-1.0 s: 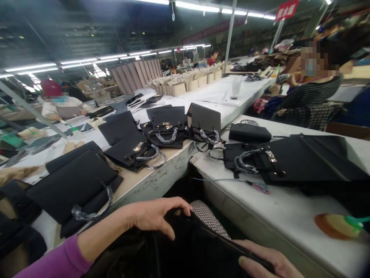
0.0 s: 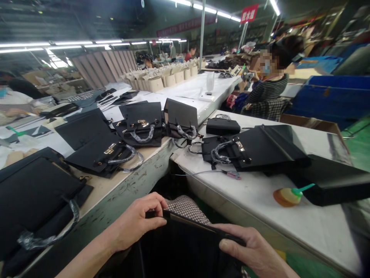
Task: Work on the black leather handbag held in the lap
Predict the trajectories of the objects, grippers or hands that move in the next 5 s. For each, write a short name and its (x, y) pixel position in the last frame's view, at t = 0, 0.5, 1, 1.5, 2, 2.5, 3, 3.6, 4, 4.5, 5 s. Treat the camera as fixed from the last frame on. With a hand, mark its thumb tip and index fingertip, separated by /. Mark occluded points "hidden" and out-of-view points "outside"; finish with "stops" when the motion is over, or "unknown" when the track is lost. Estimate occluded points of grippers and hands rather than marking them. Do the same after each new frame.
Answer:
black leather handbag: (185, 251) (188, 248) (186, 245) (177, 240) (175, 239) (173, 240) (156, 235) (160, 235) (160, 236) (165, 239) (163, 247)
left hand: (165, 220)/(158, 224) (168, 217)/(160, 220) (168, 216)/(160, 220) (168, 216)/(163, 218) (166, 215)/(160, 217) (169, 215)/(163, 216) (148, 219)/(146, 209) (156, 214)/(160, 210) (157, 217)/(159, 217) (157, 219)/(159, 219) (157, 225)/(157, 226)
right hand: (219, 241)/(206, 225) (217, 235)/(208, 236) (213, 227)/(213, 235) (195, 223)/(207, 231) (186, 219)/(198, 221) (177, 218)/(184, 223) (168, 211)/(175, 220) (170, 214)/(178, 221) (173, 217)/(178, 222) (171, 221)/(175, 229) (168, 226)/(175, 232)

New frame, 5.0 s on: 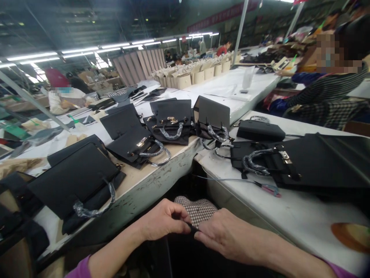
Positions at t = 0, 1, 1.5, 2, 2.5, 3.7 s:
black leather handbag: (197, 257) (203, 262) (189, 251) (188, 246) (193, 245) (194, 237)
left hand: (191, 231)/(189, 231) (192, 229)/(190, 227) (180, 227)/(181, 222) (178, 221)/(178, 225) (179, 218)/(181, 226) (196, 216)/(202, 216)
right hand: (201, 235)/(209, 244) (237, 256)/(233, 262) (197, 228)/(199, 238) (189, 219)/(182, 224) (190, 220)/(184, 224) (224, 229)/(212, 229)

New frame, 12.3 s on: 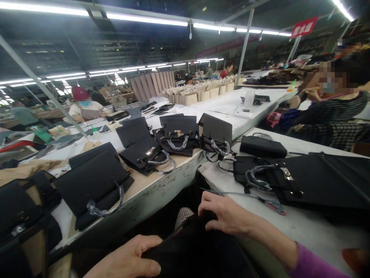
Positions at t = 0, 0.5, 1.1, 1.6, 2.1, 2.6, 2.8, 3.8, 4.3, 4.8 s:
black leather handbag: (197, 251) (187, 240) (200, 243) (202, 245) (195, 239) stops
left hand: (161, 270)/(167, 263) (154, 256)/(162, 246) (196, 225)/(196, 225) (196, 223)/(201, 226) (186, 220)/(185, 216) (190, 219)/(191, 222) (190, 219)/(190, 222) (185, 218)/(187, 225) (185, 218)/(187, 224) (183, 215)/(188, 215)
right hand: (210, 229)/(203, 216) (197, 224)/(198, 220) (200, 219)/(200, 220) (201, 223)/(200, 220) (197, 214)/(198, 216) (198, 212)/(198, 215) (200, 212)/(200, 215) (198, 213)/(190, 213) stops

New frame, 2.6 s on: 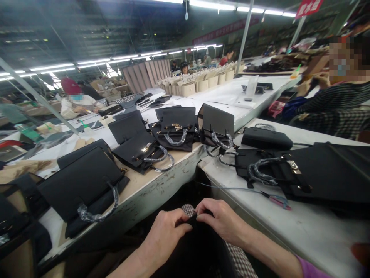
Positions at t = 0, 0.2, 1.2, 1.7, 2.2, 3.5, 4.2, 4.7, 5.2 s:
left hand: (191, 226)/(193, 229) (191, 226)/(191, 229) (185, 224)/(188, 231) (186, 224)/(188, 230) (183, 220)/(189, 220) (174, 238)/(174, 226) (170, 232)/(172, 235) (171, 231)/(172, 238) (174, 231)/(176, 243)
right hand: (200, 216)/(200, 220) (202, 216)/(202, 220) (200, 217)/(192, 217) (201, 218)/(192, 220) (200, 216)/(191, 218) (193, 218)/(186, 221) stops

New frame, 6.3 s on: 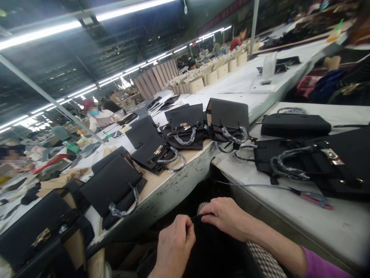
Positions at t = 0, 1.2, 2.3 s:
black leather handbag: (215, 251) (211, 254) (210, 263)
left hand: (186, 225)/(190, 228) (191, 227)/(189, 223) (179, 241)/(180, 246)
right hand: (203, 218)/(201, 220) (202, 231)/(198, 224) (200, 227)/(196, 230)

